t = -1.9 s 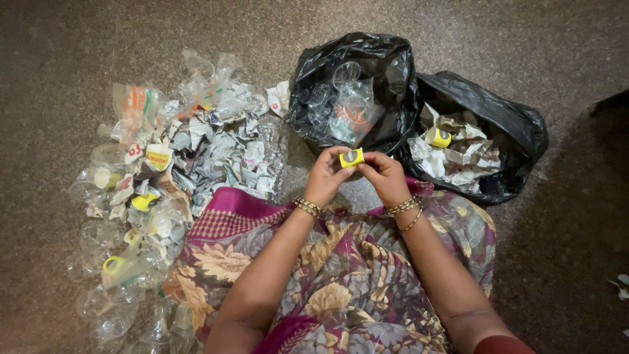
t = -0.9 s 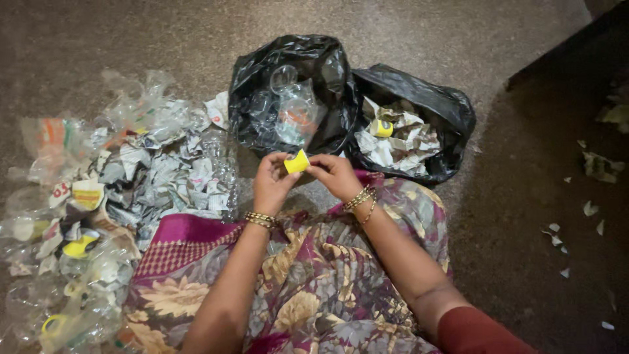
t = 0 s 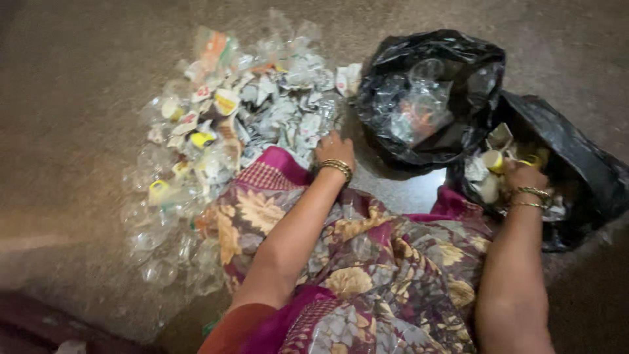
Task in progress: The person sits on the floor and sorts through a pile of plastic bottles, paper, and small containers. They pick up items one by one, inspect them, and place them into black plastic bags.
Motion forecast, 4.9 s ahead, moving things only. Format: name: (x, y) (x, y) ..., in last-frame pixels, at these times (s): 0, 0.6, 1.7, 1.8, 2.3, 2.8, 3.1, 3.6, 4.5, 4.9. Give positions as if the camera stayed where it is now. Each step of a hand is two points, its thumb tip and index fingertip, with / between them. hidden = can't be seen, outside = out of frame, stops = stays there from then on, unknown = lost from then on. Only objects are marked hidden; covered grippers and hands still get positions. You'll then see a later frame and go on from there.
newspaper scrap with brown photo: hidden hidden (389, 160) (401, 161) (410, 163) (401, 157) (408, 150) (419, 171) (417, 156) (421, 162)
left hand: (347, 149)/(346, 144) (305, 135)/(302, 115) (377, 144)/(389, 148) (379, 144)/(392, 150) (386, 146)/(391, 164) (381, 150)/(379, 154) (384, 150)/(383, 149) (403, 178)/(399, 168) (391, 169)/(390, 156) (397, 175)/(394, 163)
right hand: (504, 159)/(519, 173) (487, 154)/(491, 154) (404, 173)/(415, 148) (397, 182)/(415, 149) (414, 168)/(423, 156) (423, 165)/(432, 149) (430, 164)/(420, 157) (415, 166)/(416, 160) (395, 172)/(390, 163) (414, 165)/(409, 156)

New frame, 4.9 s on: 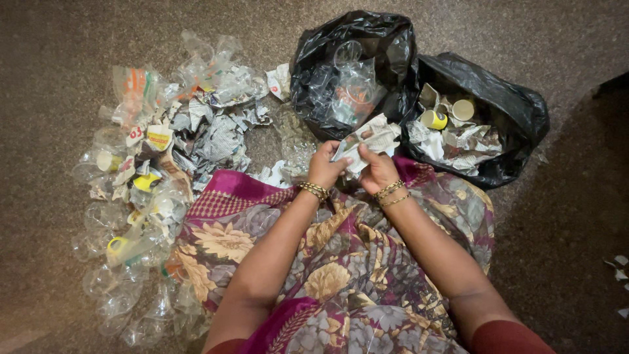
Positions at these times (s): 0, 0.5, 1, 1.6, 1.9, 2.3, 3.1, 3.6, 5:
newspaper scrap with brown photo: (369, 141) (365, 143) (373, 154) (354, 150) (427, 124) hidden hidden hidden hidden
teal and white newspaper scrap: hidden hidden hidden hidden (351, 170) (351, 170) (350, 167) (358, 159) (358, 140)
left hand: (351, 159)/(346, 148) (344, 155)/(342, 148) (340, 163)/(348, 157) (342, 154)/(348, 140) (338, 161)/(339, 149) (346, 171)/(345, 156) (342, 174)/(343, 165) (346, 173)/(345, 158) (338, 145)/(337, 146)
right hand: (362, 146)/(356, 139) (399, 125)/(395, 120) (364, 145)/(361, 142) (351, 152)/(351, 144) (426, 130)/(418, 123) (489, 106)/(476, 127) (364, 172)/(355, 158) (368, 150)/(367, 148) (356, 152)/(348, 149)

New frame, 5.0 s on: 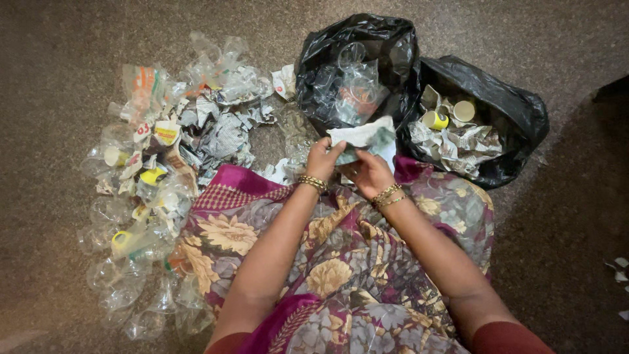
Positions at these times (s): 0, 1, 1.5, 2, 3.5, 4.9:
teal and white newspaper scrap: (362, 140) (370, 139) (371, 141) (367, 138) (363, 131) (348, 156)
right hand: (359, 151)/(352, 148) (367, 144)/(367, 134) (413, 121)/(408, 116) (354, 154)/(349, 150) (353, 151)/(345, 150) (341, 162)/(339, 146)

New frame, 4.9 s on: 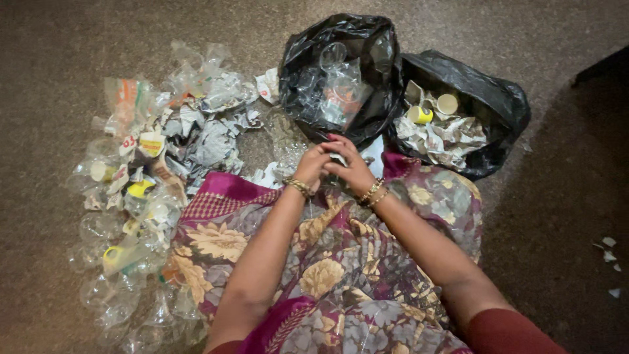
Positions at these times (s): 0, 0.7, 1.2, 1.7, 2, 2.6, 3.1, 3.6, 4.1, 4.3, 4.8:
teal and white newspaper scrap: (335, 157) (335, 153) (386, 130) (436, 125) (464, 122) stops
white paper scrap with pink print: hidden hidden (354, 167) (354, 167) (354, 167) (362, 144) (345, 155) (348, 152) (344, 137) (341, 130) (355, 146)
left hand: (331, 156)/(338, 147) (338, 158)/(334, 152) (320, 144)/(321, 144) (321, 148)/(322, 146) (321, 148)/(323, 146) (324, 143)/(320, 138) (342, 161)/(338, 146) (336, 153)/(331, 150) (335, 155)/(330, 149) (334, 152)/(332, 147) (348, 163)/(349, 154)
right hand: (329, 164)/(326, 148) (341, 156)/(336, 149) (379, 129)/(377, 128) (451, 108)/(469, 104) (414, 125)/(417, 119) (365, 145)/(360, 140) (348, 157)/(340, 153) (360, 142)/(358, 147) (386, 127)/(382, 121) (348, 148)/(339, 145) (352, 145)/(352, 138)

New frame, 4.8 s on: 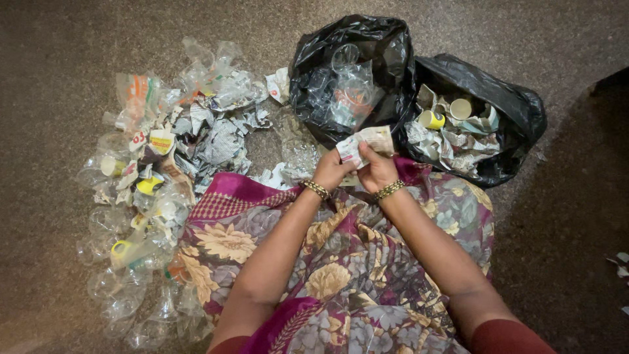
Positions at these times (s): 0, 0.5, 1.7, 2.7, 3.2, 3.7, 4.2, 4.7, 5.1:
white paper scrap with pink print: (365, 146) (358, 140) (356, 139) (352, 145) (360, 150) (353, 164) (340, 160) (390, 146) hidden
left hand: (357, 162)/(358, 153) (351, 159)/(350, 151) (348, 157)/(348, 152) (325, 138)/(329, 145) (350, 163)/(345, 159) (332, 157)/(337, 154) (332, 157)/(338, 150) (371, 154)/(373, 137) (395, 156)/(394, 142)
right hand: (362, 144)/(362, 137) (415, 119)/(413, 118) (381, 133)/(376, 130) (346, 157)/(341, 150) (361, 148)/(364, 137) (410, 122)/(397, 124) (341, 161)/(339, 142) (388, 134)/(383, 130) (542, 83)/(516, 117)

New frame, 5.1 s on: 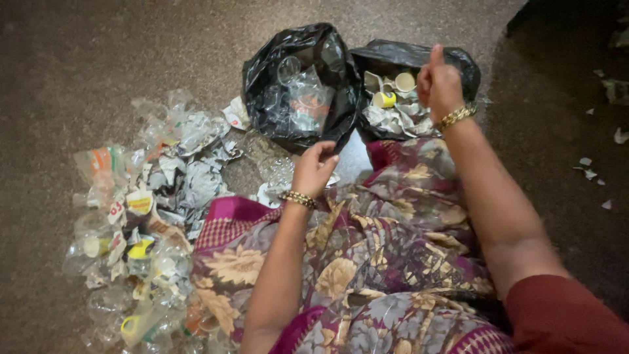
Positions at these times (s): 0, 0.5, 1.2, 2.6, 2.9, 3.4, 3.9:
black plastic bag of paper waste: (413, 92) (413, 92) (406, 93) (418, 84) (420, 92) (462, 80) (416, 88)
left hand: (337, 157)/(333, 144) (357, 163)/(349, 159) (386, 115)/(382, 118) (376, 107)/(363, 97) (372, 122)/(369, 85) (421, 151)/(426, 106) (379, 125)/(359, 91)
right hand: (438, 51)/(430, 87) (402, 83)/(400, 81) (419, 80)/(418, 62) (507, 51)/(518, 32) (415, 70)/(408, 67) outside (454, 2)/outside

